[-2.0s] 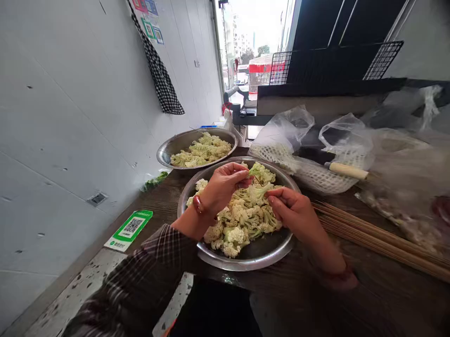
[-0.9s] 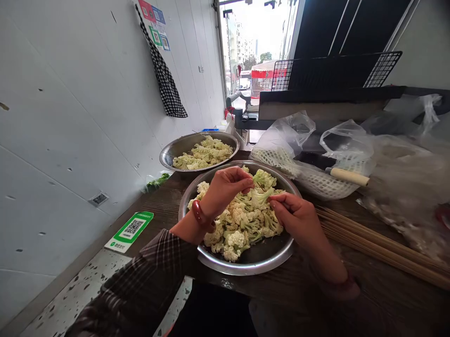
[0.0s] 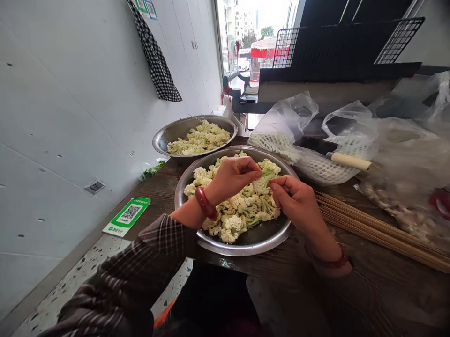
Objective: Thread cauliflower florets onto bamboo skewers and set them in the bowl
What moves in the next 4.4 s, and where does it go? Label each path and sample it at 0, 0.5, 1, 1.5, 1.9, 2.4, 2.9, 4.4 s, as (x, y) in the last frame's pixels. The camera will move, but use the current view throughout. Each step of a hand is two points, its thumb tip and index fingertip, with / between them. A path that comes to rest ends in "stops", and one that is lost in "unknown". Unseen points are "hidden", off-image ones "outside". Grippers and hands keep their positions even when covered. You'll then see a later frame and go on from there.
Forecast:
bamboo skewer: (271, 183) (265, 183) (270, 187) (281, 180) (282, 180) (280, 177) (275, 183) (238, 223)
pale cauliflower floret: (262, 184) (257, 185) (262, 186) (270, 170) (269, 173) (268, 171) (263, 173) (262, 178)
green-stemmed cauliflower floret: (268, 169) (266, 168) (268, 173) (282, 164) (283, 165) (281, 165) (274, 166) (271, 168)
white cauliflower floret: hidden hidden hidden hidden hidden (236, 182) (239, 166) (241, 166)
left hand: (262, 177)/(258, 178) (266, 168)/(257, 183) (272, 173)/(252, 187) (249, 176)/(251, 175) (241, 197)/(246, 195) (236, 192)/(238, 192) (234, 166)/(238, 162) (238, 158)/(243, 158)
right hand: (269, 185)/(268, 191) (265, 187)/(261, 186) (270, 188)/(266, 190) (282, 176)/(278, 179) (281, 176)/(279, 180) (280, 177)/(277, 180) (274, 181)/(270, 185) (279, 175)/(271, 173)

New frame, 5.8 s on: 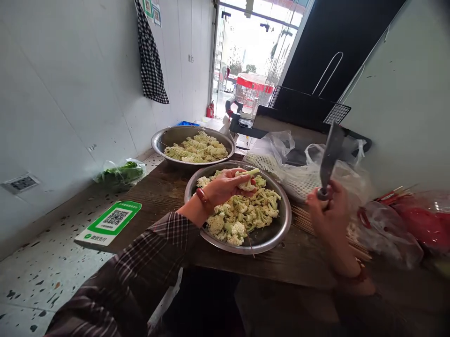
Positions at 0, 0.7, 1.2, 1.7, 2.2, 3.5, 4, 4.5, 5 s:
cleaver with pale handle: (329, 161) (251, 183) (270, 189) (258, 192) (259, 178) (279, 180) (282, 181) (276, 182) (272, 181)
left hand: (253, 176)/(253, 180) (255, 181)/(260, 183) (259, 182)/(257, 187) (265, 195)/(260, 197) (260, 191)/(256, 196) (257, 188)/(259, 179) (256, 182)/(257, 178) (257, 183)/(260, 178) (257, 185)/(260, 180)
right hand: (304, 198)/(315, 178) (266, 195)/(259, 182) (276, 200)/(271, 192) (266, 202)/(257, 179) (257, 189)/(255, 182) (273, 188)/(273, 198) (273, 191)/(270, 198) (269, 192)/(264, 197) (268, 193)/(266, 194)

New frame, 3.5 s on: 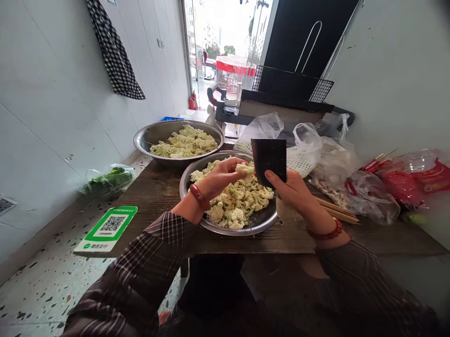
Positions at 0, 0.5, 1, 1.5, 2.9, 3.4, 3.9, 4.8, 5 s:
white cauliflower floret: (245, 169) (243, 165) (245, 164) (244, 166) (244, 171) (242, 170) (241, 172) (237, 167) (237, 164)
cleaver with pale handle: (270, 163) (272, 164) (266, 165) (263, 165) (257, 160) (253, 160) (272, 148) (291, 146) (286, 148)
left hand: (250, 173)/(251, 166) (248, 168)/(249, 165) (249, 168)/(251, 164) (249, 171)/(252, 166) (256, 175)/(253, 176) (253, 177)/(254, 172) (247, 182)/(251, 165) (242, 162)/(238, 162) (242, 165)/(239, 160)
right hand: (265, 171)/(266, 182) (265, 174)/(264, 181) (262, 176)/(257, 181) (261, 177)/(259, 178) (255, 170)/(259, 174) (252, 171)/(255, 173) (269, 161)/(273, 165) (292, 155)/(293, 152) (289, 159)/(292, 153)

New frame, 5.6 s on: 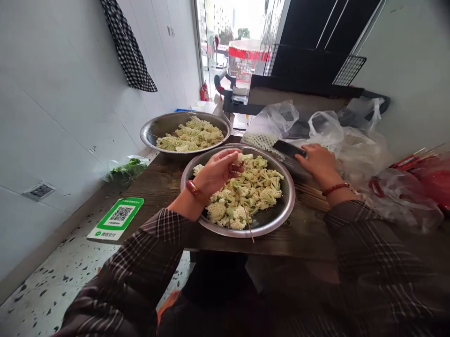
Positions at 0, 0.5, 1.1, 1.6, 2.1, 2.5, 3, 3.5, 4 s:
bamboo skewer: (250, 230) (250, 230) (273, 183) (273, 163) (273, 167) (272, 171) (276, 168) (277, 166) (271, 171)
pale cauliflower floret: hidden hidden (258, 164) (261, 163) (260, 169) (257, 172) (261, 169) (265, 168) (258, 173)
white cauliflower floret: (239, 159) (239, 158) (231, 153) (234, 154) (244, 155) stops
left hand: (241, 156)/(242, 155) (238, 156)/(237, 154) (231, 148)/(230, 149) (232, 148)/(235, 149) (244, 155)/(243, 153) (246, 160)/(245, 154) (245, 157)/(242, 153) (243, 162)/(245, 151) (249, 166)/(249, 161)
right hand: (295, 156)/(300, 150) (243, 187)/(245, 188) (269, 179)/(267, 169) (274, 168)/(269, 168) (270, 174)/(264, 173) (268, 176)/(262, 176) (272, 174)/(266, 173) (274, 174)/(268, 173) (268, 178)/(262, 176)

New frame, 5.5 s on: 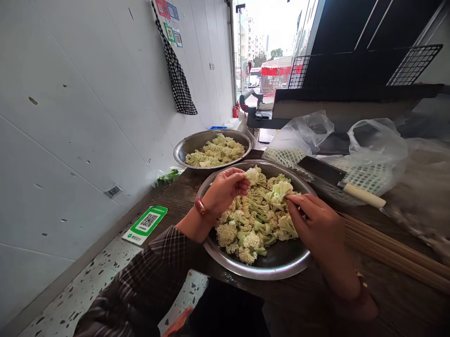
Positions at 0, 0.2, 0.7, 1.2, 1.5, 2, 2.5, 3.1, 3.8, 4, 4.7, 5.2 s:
bamboo skewer: (286, 198) (285, 196) (286, 195) (288, 196) (288, 196) (289, 195) (291, 195) (290, 197) (290, 198) (289, 200) (286, 200) (279, 204)
white cauliflower floret: (252, 175) (257, 176) (260, 177) (263, 181) (258, 175) (258, 175) (260, 175) (259, 175) (260, 176) (260, 177) (260, 178) (261, 181)
left hand: (250, 176)/(246, 177) (254, 177)/(251, 177) (257, 180)/(255, 180) (260, 185)/(256, 184) (255, 179)/(252, 180) (255, 180)/(251, 180) (257, 182)/(252, 180) (257, 183)/(252, 183) (260, 185)/(254, 185) stops
right hand: (289, 202)/(284, 199) (288, 203)/(282, 198) (290, 201)/(282, 196) (292, 200)/(286, 196) (292, 201)/(285, 196) (293, 200)/(287, 195) (294, 201)/(288, 195) (294, 201)/(288, 198) (292, 203)/(287, 202) (291, 205)/(286, 203) (289, 205)/(283, 205) (280, 209)/(273, 204)

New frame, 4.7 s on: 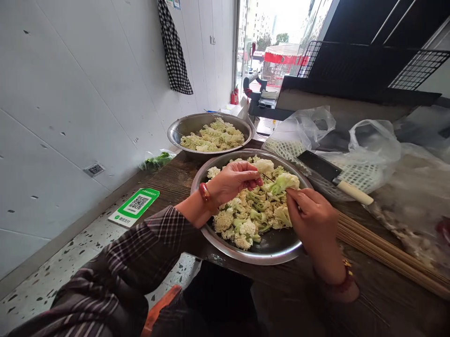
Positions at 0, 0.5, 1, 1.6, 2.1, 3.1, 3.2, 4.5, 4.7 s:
bamboo skewer: (287, 191) (281, 194) (277, 209) (264, 203) (267, 207) (281, 209) (284, 208) (289, 206) (284, 208)
pale cauliflower floret: (277, 188) (271, 189) (269, 197) (260, 192) (263, 196) (282, 199) (280, 197) (285, 195) (278, 197)
green-stemmed cauliflower floret: (287, 182) (282, 182) (282, 193) (270, 188) (277, 193) (295, 199) (295, 198) (298, 194) (292, 195)
white cauliflower floret: (264, 167) (265, 170) (266, 176) (258, 169) (265, 176) (288, 187) (289, 184) (292, 182) (285, 183)
left hand: (263, 173)/(256, 176) (262, 176)/(256, 176) (264, 180)/(259, 178) (257, 167)/(256, 174) (268, 174)/(258, 182) (291, 186)/(277, 197) (282, 177)/(277, 189) (265, 173)/(259, 173) (259, 165)/(259, 165)
right hand: (289, 196)/(282, 195) (281, 198)/(274, 194) (274, 211)/(272, 209) (261, 206)/(257, 206) (264, 210)/(260, 207) (282, 209)/(269, 208) (285, 209)/(271, 207) (288, 207)/(277, 205) (282, 209)/(272, 207)

